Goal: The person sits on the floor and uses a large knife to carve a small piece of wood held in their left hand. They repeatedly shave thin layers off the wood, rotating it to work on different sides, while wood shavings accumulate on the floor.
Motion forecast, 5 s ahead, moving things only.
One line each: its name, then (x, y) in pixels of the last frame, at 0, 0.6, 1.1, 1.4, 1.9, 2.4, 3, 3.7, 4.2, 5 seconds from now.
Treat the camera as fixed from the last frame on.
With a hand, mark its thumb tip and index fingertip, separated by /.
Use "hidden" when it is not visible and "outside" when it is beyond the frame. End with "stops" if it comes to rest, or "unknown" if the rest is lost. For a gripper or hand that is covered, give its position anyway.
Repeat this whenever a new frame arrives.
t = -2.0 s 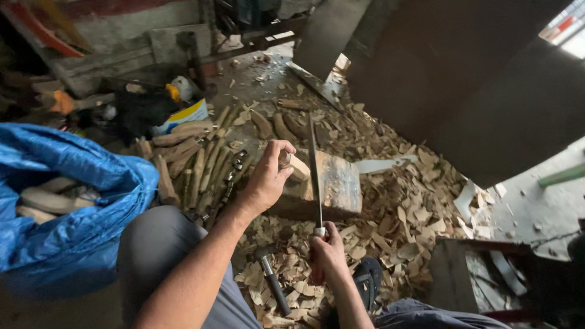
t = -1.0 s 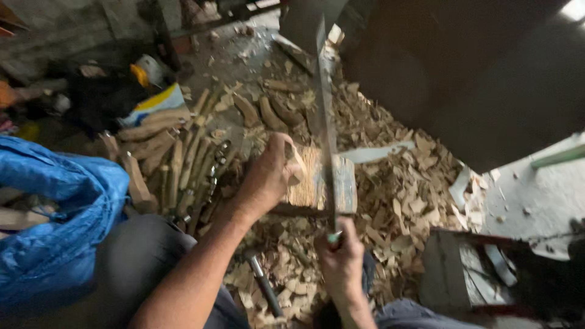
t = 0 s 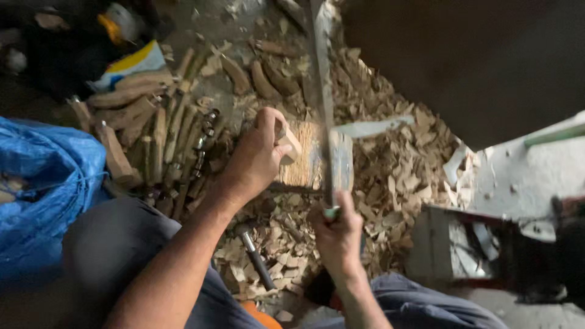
large machete knife: (324, 114) (308, 143) (326, 135) (318, 117) (335, 117) (328, 119) (330, 118) (316, 159) (312, 162) (362, 129)
left hand: (285, 146)/(277, 126) (295, 151)/(290, 131) (292, 148)/(282, 129) (276, 145)/(280, 119) (291, 153)/(287, 133) (289, 154)/(283, 133) (293, 154)/(281, 131) (289, 159)/(278, 138) (288, 160)/(275, 139) (281, 150)/(271, 129)
right hand: (320, 212)/(323, 206) (306, 218)/(306, 204) (317, 206)/(315, 202) (318, 212)/(322, 201) (327, 216)/(332, 207) (326, 219)/(333, 204) (319, 209)/(325, 206) (318, 213)/(321, 205) (309, 229)/(311, 212) (343, 205)/(343, 197)

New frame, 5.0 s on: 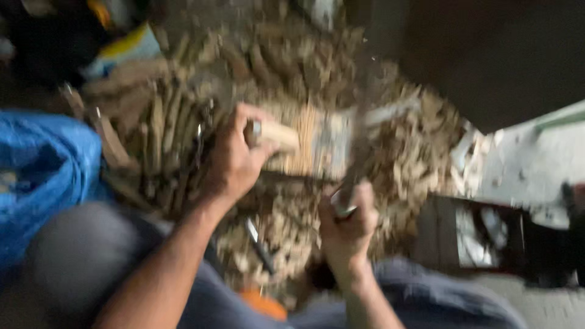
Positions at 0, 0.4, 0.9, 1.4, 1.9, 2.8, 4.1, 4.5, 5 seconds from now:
large machete knife: (359, 119) (308, 140) (297, 141) (294, 144) (302, 151) (291, 126) (382, 105) (294, 127) (298, 119)
pale wooden handle with metal ferrule: (272, 136) (265, 144) (259, 145) (254, 138) (261, 132) (276, 159) (289, 159) (279, 163) (277, 163)
left hand: (275, 142)/(263, 120) (270, 155)/(252, 135) (270, 140)/(247, 127) (259, 137)/(234, 117) (256, 135)/(232, 110) (285, 167)/(276, 147) (290, 181)/(292, 160) (287, 172)/(281, 157) (282, 178)/(278, 164)
right hand: (339, 198)/(338, 190) (305, 222)/(307, 218) (297, 196)/(298, 193) (294, 206)/(296, 187) (293, 216)/(296, 208) (290, 207)/(296, 200) (314, 205)/(322, 205) (293, 201)/(294, 190) (299, 218)/(303, 216)

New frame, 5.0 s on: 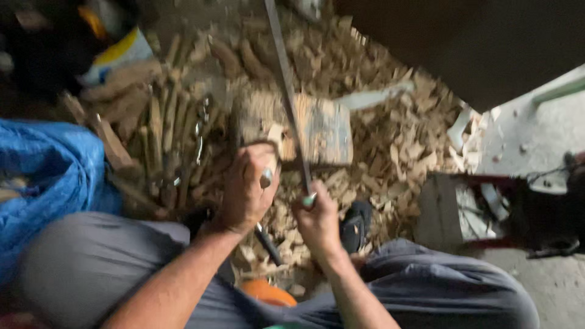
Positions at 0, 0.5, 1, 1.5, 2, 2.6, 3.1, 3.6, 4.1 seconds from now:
large machete knife: (291, 110) (294, 125) (287, 124) (310, 118) (360, 100) (295, 130) (288, 133) (290, 136) (282, 139)
pale wooden handle with metal ferrule: (271, 154) (271, 160) (266, 158) (268, 159) (267, 155) (269, 154) (263, 155) (240, 131) (251, 121)
left hand: (278, 168)/(272, 154) (276, 170)/(272, 155) (276, 170)/(264, 149) (276, 174)/(266, 166) (272, 170)/(262, 160) (273, 170)/(260, 157) (266, 167)/(248, 163) (219, 127)/(201, 104) (232, 106)/(231, 86)
right hand: (300, 207)/(304, 205) (297, 211)/(298, 202) (293, 210)/(293, 194) (299, 190)/(307, 191) (310, 181)/(313, 177) (289, 201)/(291, 182) (288, 200)/(289, 192) (284, 204)/(290, 199) (288, 207)/(291, 200)

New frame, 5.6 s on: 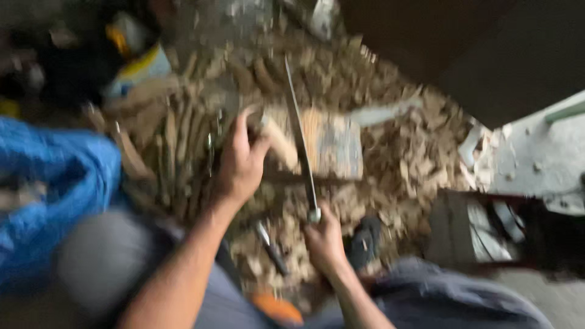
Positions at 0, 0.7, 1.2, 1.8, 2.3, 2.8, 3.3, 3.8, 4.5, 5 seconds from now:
large machete knife: (302, 151) (295, 132) (303, 132) (302, 133) (311, 148) (298, 132) (310, 151) (300, 142) (305, 138) (308, 138)
pale wooden handle with metal ferrule: (276, 140) (272, 138) (275, 139) (277, 129) (280, 137) (270, 130) (272, 141) (267, 128) (260, 122) (268, 116)
left hand: (271, 132)/(257, 105) (280, 139)/(261, 112) (276, 142)/(253, 108) (278, 146)/(256, 112) (277, 139)/(260, 103) (279, 137)/(254, 103) (274, 140)/(250, 105) (272, 135)/(249, 97) (268, 132)/(235, 97) (266, 121)/(237, 88)
right hand: (302, 219)/(305, 210) (305, 217)/(308, 213) (309, 224)/(312, 210) (307, 219)/(308, 208) (313, 220)/(316, 206) (308, 217)/(311, 208) (312, 212)/(314, 198) (312, 209)/(314, 204) (314, 226)/(316, 215) (312, 219)/(311, 206)

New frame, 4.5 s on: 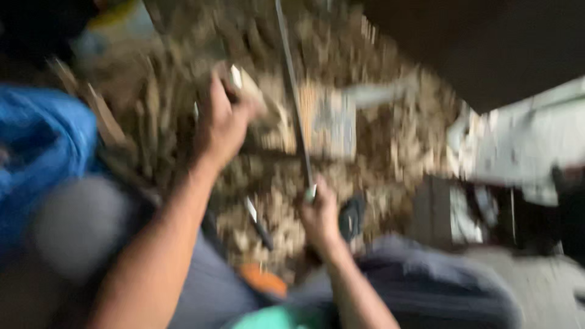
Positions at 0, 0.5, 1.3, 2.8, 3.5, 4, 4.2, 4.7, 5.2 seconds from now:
large machete knife: (297, 114) (299, 115) (371, 102) (291, 131) (288, 122) (313, 99) (297, 104) (347, 85) (333, 111)
pale wooden handle with metal ferrule: (251, 94) (259, 89) (256, 104) (264, 155) (281, 143) (271, 152) (273, 154) stops
left hand: (259, 105)/(225, 65) (257, 94)/(227, 56) (250, 98)/(231, 71) (245, 179)/(250, 149) (272, 185)/(284, 155) (272, 146)/(274, 156) (276, 142)/(278, 157) (275, 143)/(275, 157) (277, 147)/(277, 161)
right hand: (303, 203)/(305, 193) (300, 197)/(300, 184) (319, 190)/(320, 190) (283, 197)/(288, 190) (281, 188)/(283, 178) (294, 187)/(301, 189) (293, 192)/(302, 191) (306, 187)/(315, 189) (303, 195)/(312, 192)

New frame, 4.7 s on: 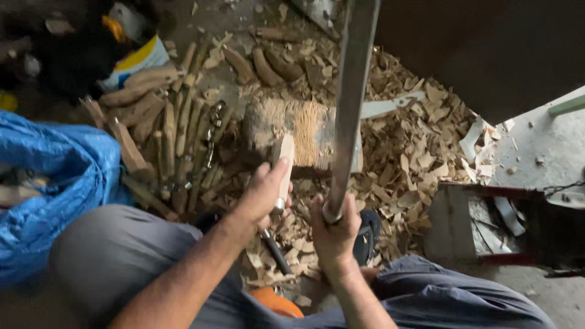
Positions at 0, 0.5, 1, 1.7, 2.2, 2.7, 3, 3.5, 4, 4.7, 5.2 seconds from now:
large machete knife: (350, 101) (338, 127) (294, 147) (341, 118) (387, 97) (392, 106) (329, 120) (339, 121) (350, 99) (307, 142) (315, 140)
pale wooden handle with metal ferrule: (282, 170) (286, 173) (284, 188) (285, 176) (283, 172) (282, 177) (285, 176) (285, 183) (283, 172) (284, 172) (270, 159)
left hand: (284, 161)/(284, 173) (285, 164)/(287, 178) (288, 169)/(290, 192) (284, 169)/(287, 181) (282, 167)/(276, 166) (282, 171)/(284, 181) (285, 182)/(284, 188) (285, 181)/(290, 188) (282, 170)/(285, 179) (282, 168)/(285, 179) (258, 172)/(256, 158)
right hand: (316, 202)/(325, 203) (314, 210)/(322, 207) (309, 227)/(313, 213) (322, 205)/(330, 204) (325, 192)/(332, 188) (325, 198)/(328, 197) (322, 213)/(325, 200) (327, 208)/(332, 205) (321, 192)/(327, 190) (310, 200)/(313, 190) (312, 205)/(315, 196)

